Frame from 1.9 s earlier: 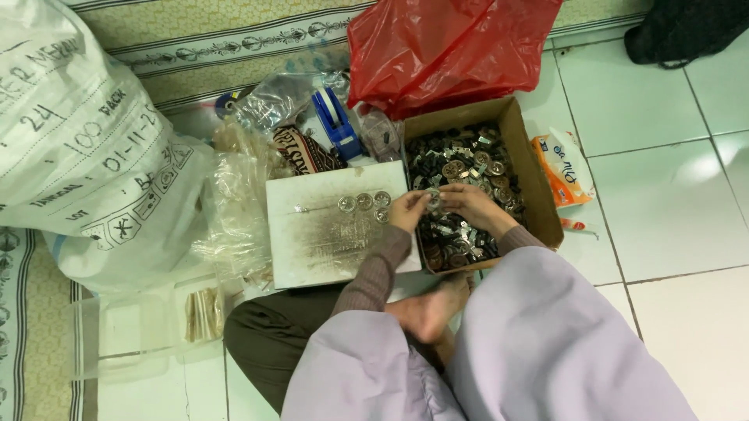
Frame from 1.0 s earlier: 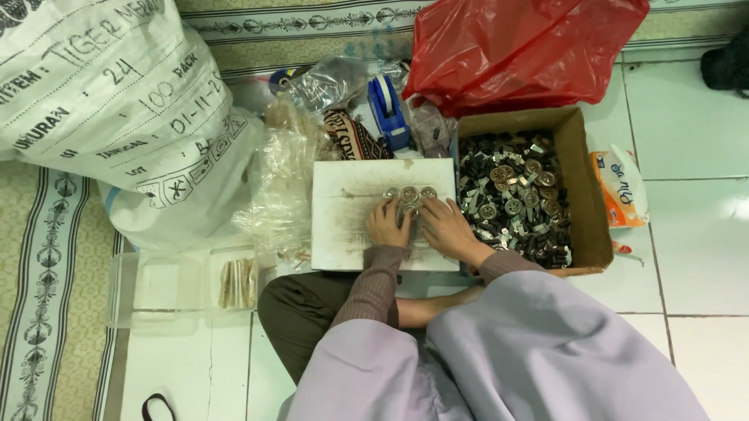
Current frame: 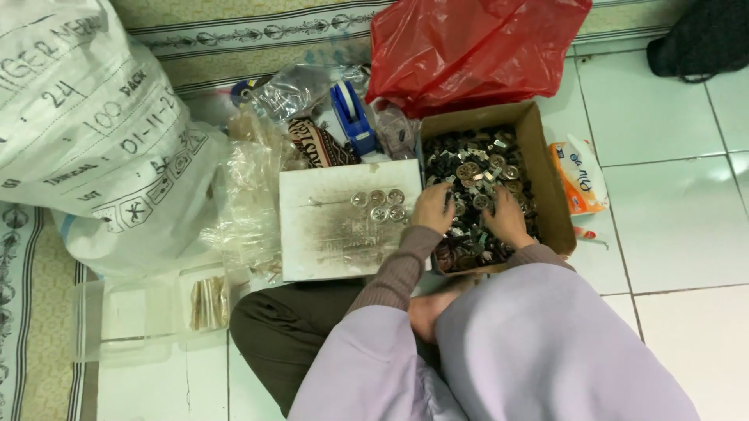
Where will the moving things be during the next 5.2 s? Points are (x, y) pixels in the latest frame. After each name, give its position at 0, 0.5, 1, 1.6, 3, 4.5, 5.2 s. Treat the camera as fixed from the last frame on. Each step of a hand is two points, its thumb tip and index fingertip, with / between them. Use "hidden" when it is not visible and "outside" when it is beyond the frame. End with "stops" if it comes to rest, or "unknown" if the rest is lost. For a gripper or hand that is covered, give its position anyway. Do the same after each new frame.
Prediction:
round silver button: hidden hidden (464, 195) (372, 213) (359, 214) stops
round silver button: hidden hidden hidden hidden hidden (420, 204) (405, 222)
left hand: (451, 199)/(452, 184) (458, 231)/(455, 219) (462, 199)/(455, 184) (366, 213)/(362, 207) (424, 194)/(420, 174) (419, 206)/(413, 199) (392, 234)/(388, 215)
right hand: (485, 208)/(496, 186) (481, 240)/(477, 215) (464, 200)/(465, 197) (376, 211)/(379, 206) (464, 187)/(474, 169) (425, 208)/(424, 202) (409, 218)/(410, 211)

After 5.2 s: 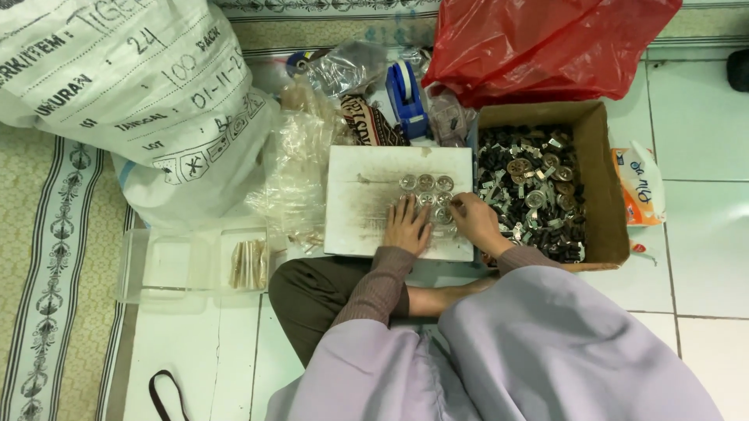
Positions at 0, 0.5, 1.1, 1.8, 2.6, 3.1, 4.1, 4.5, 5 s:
round silver button: hidden hidden hidden hidden (470, 194) (422, 208) (415, 207) (397, 209) (399, 209)
left hand: (431, 223)/(429, 204) (426, 224)/(429, 204) (519, 205)/(521, 174) (514, 219)/(515, 205) (479, 192)/(475, 192) (418, 203)/(419, 203) (406, 212)/(406, 207) (395, 212)/(388, 209) (398, 212)/(391, 204)
right hand: (453, 209)/(453, 203) (449, 226)/(443, 208) (536, 203)/(554, 186) (527, 218)/(526, 212) (486, 189)/(484, 181) (432, 208)/(433, 195) (420, 204)/(416, 190) (443, 188)/(438, 194) (441, 200)/(441, 197)

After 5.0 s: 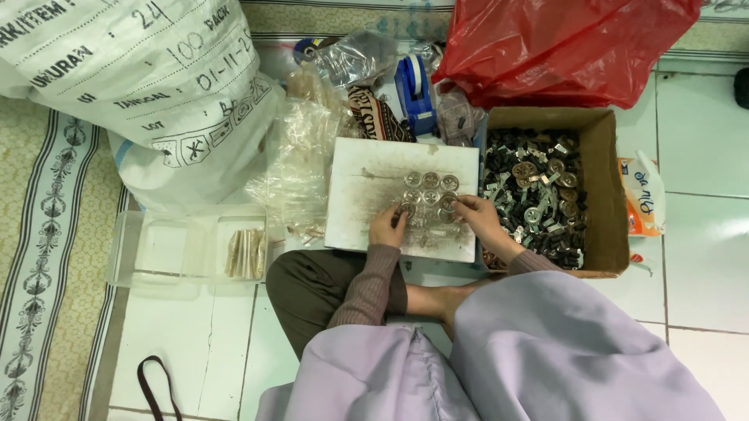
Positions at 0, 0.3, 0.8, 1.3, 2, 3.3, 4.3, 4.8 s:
round silver button: (448, 212) (444, 213) (427, 219) (426, 218) (423, 218) (423, 218) hidden hidden
left hand: (405, 214)/(398, 205) (412, 217)/(404, 206) (415, 222)/(414, 211) (414, 220)/(411, 207) (534, 214)/(529, 188) (513, 229)/(514, 216) (403, 196)/(396, 192) (414, 213)/(414, 196)
right hand: (450, 204)/(450, 201) (447, 209)/(444, 202) (432, 226)/(428, 217) (437, 229)/(429, 210) (547, 226)/(568, 209) (526, 242)/(523, 229) (442, 222)/(438, 197) (427, 233)/(427, 204)

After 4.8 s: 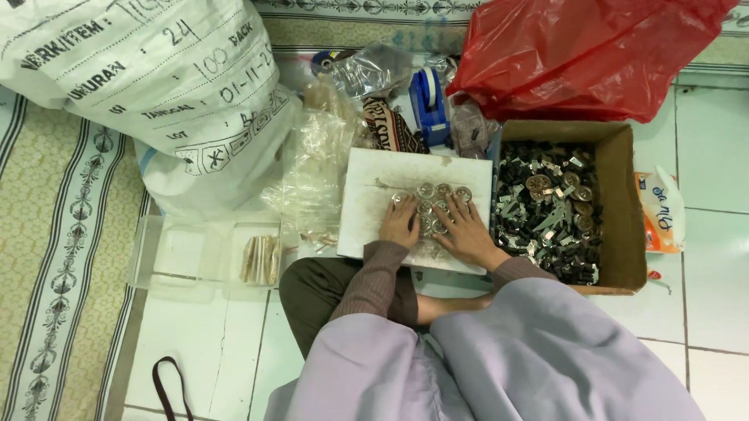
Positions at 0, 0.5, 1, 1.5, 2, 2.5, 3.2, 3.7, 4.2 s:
clear plastic bag: hidden hidden hidden hidden (310, 202) (293, 197) (327, 201) (384, 206) (380, 207)
left hand: (419, 215)/(419, 199) (410, 210)/(404, 194) (420, 214)/(417, 196) (367, 202)/(357, 182) (316, 205)/(299, 195) (305, 201)/(295, 192) (309, 198)/(302, 198) (409, 219)/(395, 213) (375, 217)/(371, 216)
right hand: (432, 235)/(432, 206) (431, 236)/(430, 206) (429, 236)/(429, 206) (380, 214)/(378, 187) (328, 208)/(321, 184) (324, 215)/(318, 191) (338, 200)/(345, 193) (399, 204)/(412, 214) (407, 207)/(405, 206)

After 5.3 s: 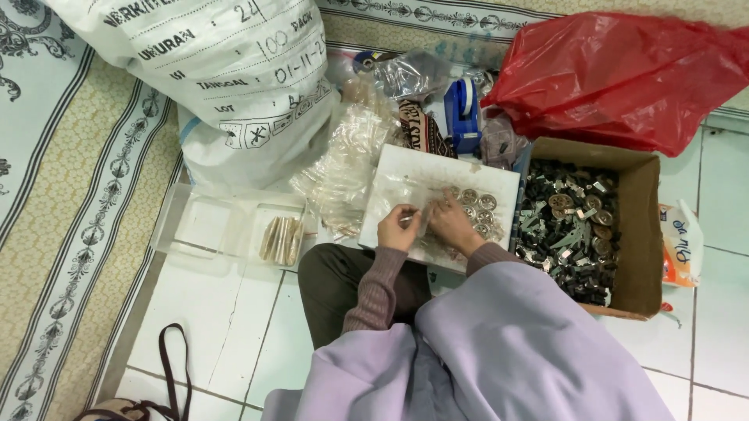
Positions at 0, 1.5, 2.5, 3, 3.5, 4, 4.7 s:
clear plastic bag: (404, 201) (419, 199) (363, 191) (419, 215) (417, 214) (419, 211) (395, 206)
left hand: (418, 214)/(415, 210) (421, 205)/(422, 199) (363, 182)/(364, 176) (436, 223)/(435, 218) (428, 221)/(424, 216) (435, 221)/(430, 215) (391, 194)/(386, 191)
right hand: (436, 211)/(432, 209) (441, 211)/(435, 214) (449, 226)/(450, 213) (445, 240)/(448, 220) (452, 222)/(454, 217) (447, 212)/(453, 204) (461, 192)/(461, 187)

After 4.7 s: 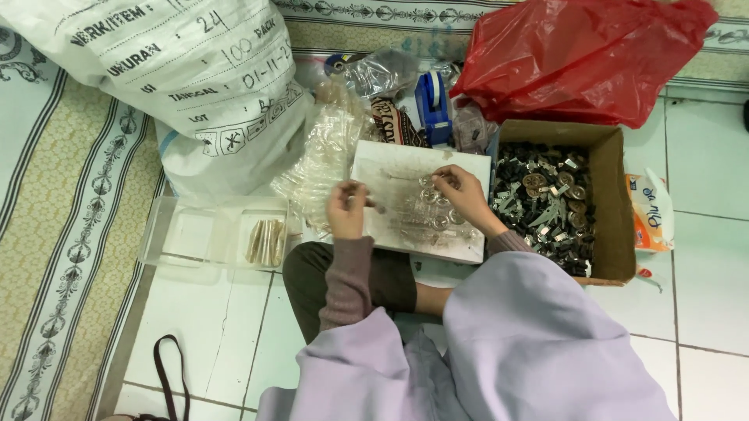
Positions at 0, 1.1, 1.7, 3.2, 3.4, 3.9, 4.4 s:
clear plastic bag: (369, 199) (388, 206) (390, 202) (395, 199) (395, 198) (398, 187) (398, 193)
round silver button: hidden (446, 177) (431, 193) (376, 191) (375, 191) hidden hidden
left hand: (363, 188)/(358, 185) (418, 202)/(414, 199) (420, 199)/(416, 195) (439, 198)/(436, 194) (439, 200)/(436, 195) (387, 179)/(387, 175) (416, 184)/(414, 180)
right hand: (432, 180)/(433, 175) (451, 173)/(452, 172) (431, 194)/(434, 186) (464, 179)/(469, 173) (449, 190)/(455, 180) (450, 200)/(454, 191) (443, 232)/(444, 215)

